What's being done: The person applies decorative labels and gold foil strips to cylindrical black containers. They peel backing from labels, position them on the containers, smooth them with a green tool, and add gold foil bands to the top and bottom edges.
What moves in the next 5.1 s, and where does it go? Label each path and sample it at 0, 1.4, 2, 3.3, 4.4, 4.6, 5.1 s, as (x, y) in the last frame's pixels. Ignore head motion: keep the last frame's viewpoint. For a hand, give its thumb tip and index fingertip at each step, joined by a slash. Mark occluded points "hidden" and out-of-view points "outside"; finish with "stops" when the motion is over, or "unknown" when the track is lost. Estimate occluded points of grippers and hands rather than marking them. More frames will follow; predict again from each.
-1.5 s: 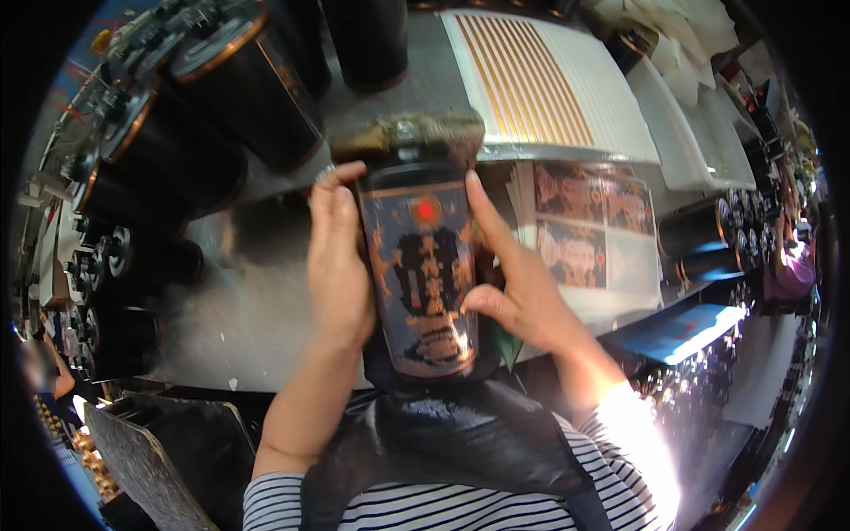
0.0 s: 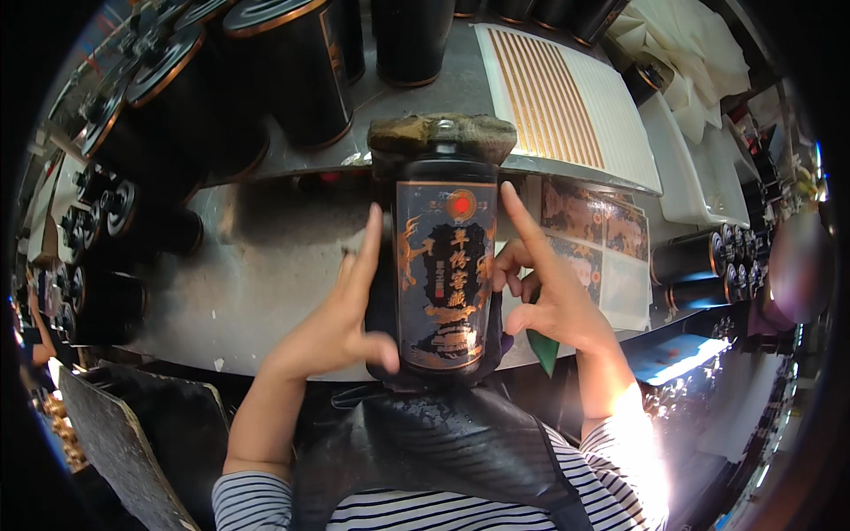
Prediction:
black bottle with decorative label: (437, 263) (426, 281) (426, 281) (436, 251) (443, 254) (434, 261) (448, 259)
green plastic squeegee: (542, 345) (367, 436) (423, 249) (462, 352) (430, 389) (449, 235) (426, 419)
left hand: (419, 345)/(376, 211) (324, 323)/(344, 296) (354, 356)/(353, 305) (433, 358)/(366, 268) (427, 357)/(372, 255) (425, 354)/(379, 253) (431, 357)/(373, 263)
right hand: (486, 346)/(506, 188) (436, 305)/(424, 292) (460, 290)/(470, 275) (474, 335)/(480, 313) (463, 346)/(464, 338) (486, 255)/(493, 246) (460, 375)/(447, 370)

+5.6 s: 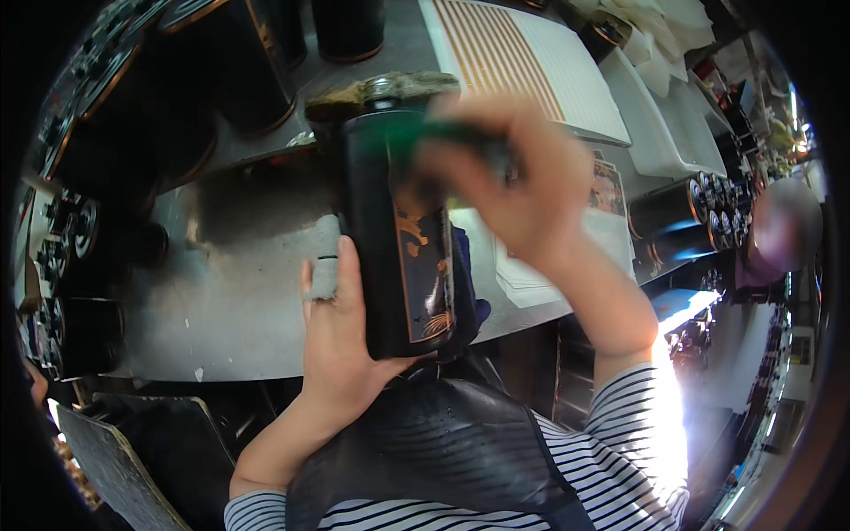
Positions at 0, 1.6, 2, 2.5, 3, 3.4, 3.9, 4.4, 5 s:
black bottle with decorative label: (401, 232) (406, 211) stops
green plastic squeegee: (418, 137) (588, 182) (593, 204) (598, 245) (602, 319) (539, 193) (526, 183) (522, 190) (521, 192)
gold foil strip: hidden (555, 74) (557, 218) (484, 328) (472, 276) (410, 142) (406, 141) (416, 155) (434, 133)
left hand: (415, 345)/(342, 239) (316, 272)/(313, 211) (541, 262)/(536, 278) (484, 229)/(481, 330) (418, 271)/(419, 301) (357, 144)/(346, 153) (361, 136)/(338, 152) (354, 126)/(343, 107) (382, 181)/(388, 117)
right hand: (432, 177)/(424, 168) (575, 151)/(577, 139) (587, 308)/(574, 272) (595, 207)/(548, 219) (517, 257)/(501, 251) (455, 132)/(470, 140) (448, 130)/(466, 138) (453, 140)/(474, 141) (451, 140)/(469, 143)

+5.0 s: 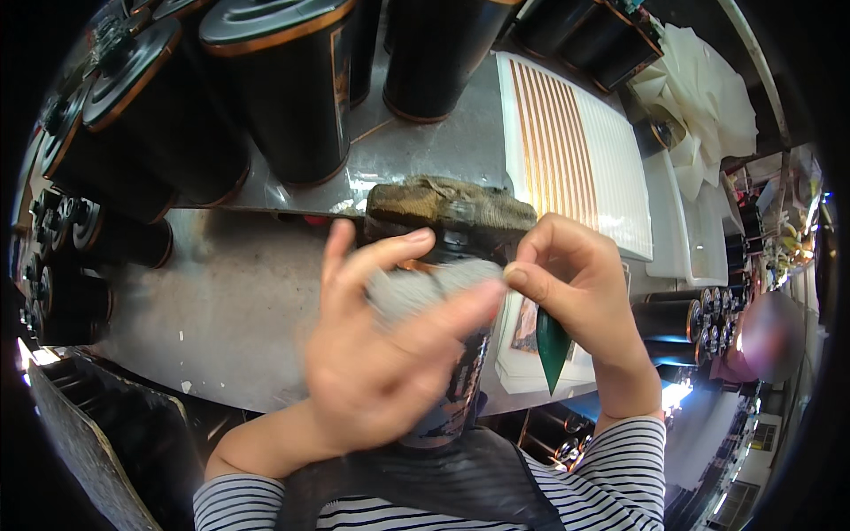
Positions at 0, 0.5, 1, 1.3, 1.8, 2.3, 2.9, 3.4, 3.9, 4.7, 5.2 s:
black bottle with decorative label: (449, 348) (437, 343) (445, 343) (441, 350) (456, 346) (449, 346) (448, 354) (431, 345) (450, 348) (458, 347) (450, 355)
green plastic squeegee: (552, 345) (547, 344) (559, 340) (555, 347) (569, 338) (571, 332) (567, 334) (556, 347) (557, 342) (546, 349) (527, 355)
gold foil strip: (491, 269) (447, 263) (460, 259) (458, 261) (494, 263) (481, 260) (490, 260) (458, 258) (472, 257) (488, 264) (469, 263)
left hand: (430, 313)/(456, 255) (439, 337)/(403, 248) (482, 344)/(515, 273) (456, 361)/(392, 245) (488, 362)/(476, 247) (454, 342)/(518, 273) (439, 347)/(488, 274) (444, 353)/(379, 239) (483, 371)/(418, 250) (468, 358)/(489, 269) (437, 349)/(483, 278)
right hand: (503, 274)/(518, 275) (499, 266)/(512, 270) (529, 240)/(512, 260) (514, 264)/(509, 268) (539, 255)/(528, 260) (545, 249)/(534, 259) (543, 252)/(537, 260) (526, 266)/(525, 265) (529, 254)/(520, 260) (520, 250)/(503, 263) (497, 262)/(497, 260)

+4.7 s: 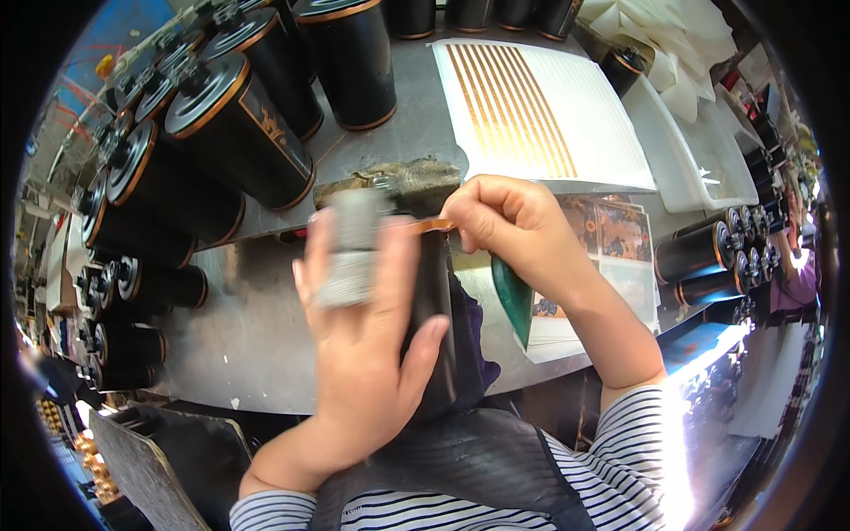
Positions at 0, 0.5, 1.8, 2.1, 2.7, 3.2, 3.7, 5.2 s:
black bottle with decorative label: (414, 308) (412, 319) (400, 312) (400, 313) (400, 313) (402, 321) (403, 324) (399, 310)
green plastic squeegee: (513, 299) (496, 308) (469, 360) (469, 359) (471, 359) (473, 369) (430, 245) (480, 239)
gold foil strip: (422, 227) (407, 231) (393, 238) (396, 237) (397, 237) (402, 232) (362, 227) (393, 228)
left hand: (435, 320)/(406, 227) (404, 316)/(412, 239) (371, 222)/(375, 221) (383, 241)/(381, 222) (385, 231)/(381, 230) (398, 229)/(386, 224) (355, 299)/(356, 237) (364, 309)/(349, 237)
right hand: (448, 206)/(448, 225) (433, 224)/(443, 223) (426, 310)/(414, 227) (425, 311)/(413, 228) (428, 306)/(409, 226) (433, 294)/(419, 221) (430, 216)/(436, 163) (474, 207)/(481, 184)

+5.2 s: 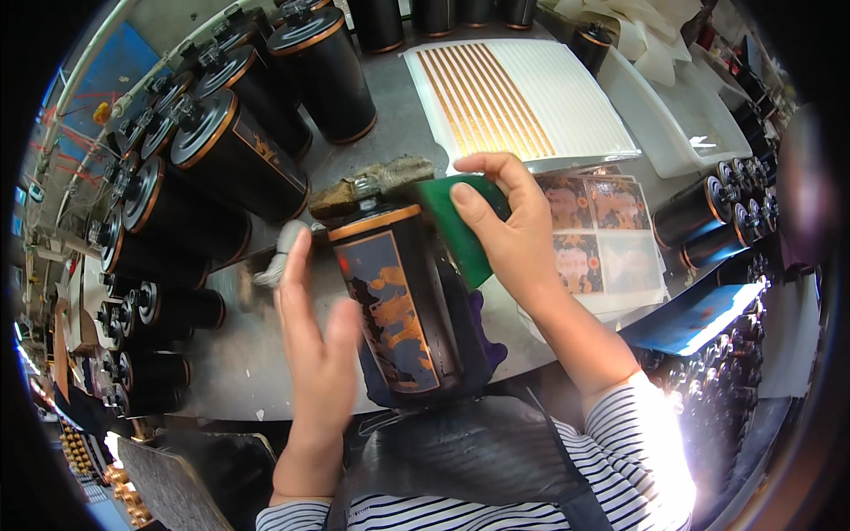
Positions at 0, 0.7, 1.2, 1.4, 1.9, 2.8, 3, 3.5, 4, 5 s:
black bottle with decorative label: (394, 299) (402, 308) (395, 304) (394, 301) (416, 306) (402, 302) stops
green plastic squeegee: (461, 223) (434, 234) (445, 238) (458, 226) (531, 258) hidden hidden (532, 448) (500, 424) (496, 417)
gold foil strip: (376, 222) (368, 225) (368, 226) (373, 222) (410, 211) (366, 208) stops
gold foil strip: hidden hidden hidden hidden hidden (565, 218) (549, 284) (453, 425) (432, 387) (428, 388)
left hand: (358, 297)/(340, 236) (416, 313)/(333, 235) (405, 307)/(319, 238) (403, 315)/(322, 238) (388, 286)/(407, 216) (504, 361)/(533, 342) (525, 371)/(534, 368) (426, 446)/(444, 428) (401, 393)/(393, 396) (386, 376)/(370, 338)
right hand: (449, 194)/(454, 172) (420, 206)/(428, 175) (432, 204)/(438, 178) (446, 197)/(451, 172) (545, 221)/(533, 228) (587, 309)/(597, 297) (546, 399)/(554, 382) (472, 422)/(475, 412) (458, 384)/(469, 375) (460, 376)/(478, 367)

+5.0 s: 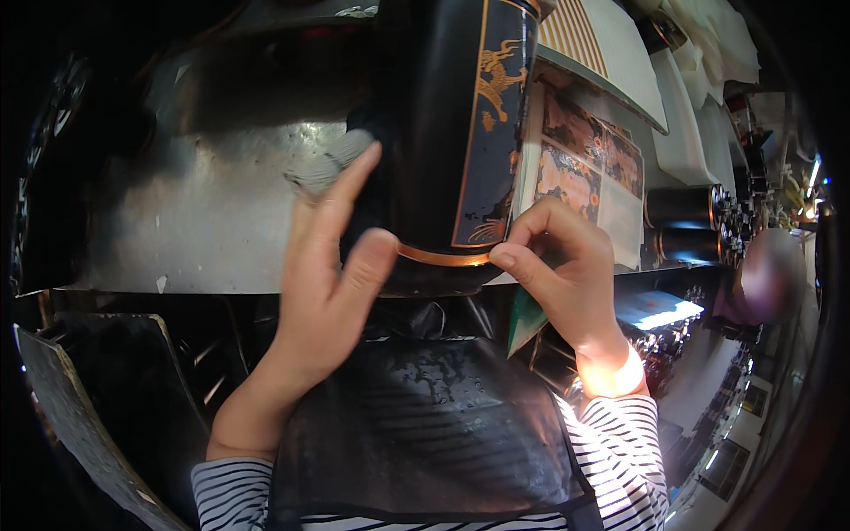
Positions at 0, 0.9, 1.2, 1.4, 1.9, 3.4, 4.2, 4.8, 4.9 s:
black bottle with decorative label: (462, 133) (462, 133) (462, 133) (465, 118) (467, 118) (458, 125) (464, 123) (458, 130) (455, 115)
green plastic squeegee: (526, 319) (529, 319) (528, 315) (526, 315) (534, 309) (545, 311) (549, 309) stops
gold foil strip: (445, 259) (469, 265) (478, 256) (457, 259) (424, 263) (429, 267) (434, 268) (438, 268) (393, 258)
left hand: (392, 226)/(373, 170) (391, 286)/(423, 252) (410, 302)/(452, 278) (388, 293)/(415, 255) (440, 291)/(479, 273) (443, 299)/(483, 286) (467, 288)/(501, 247) (449, 302)/(494, 284) (453, 270)/(493, 217)
right hand: (489, 253)/(512, 247) (492, 258)/(517, 251) (488, 251)/(518, 247) (485, 254)/(520, 250) (508, 223)/(506, 240) (501, 244)/(502, 247) (512, 238)/(504, 240) (508, 236)/(501, 241) (511, 243)/(502, 247)

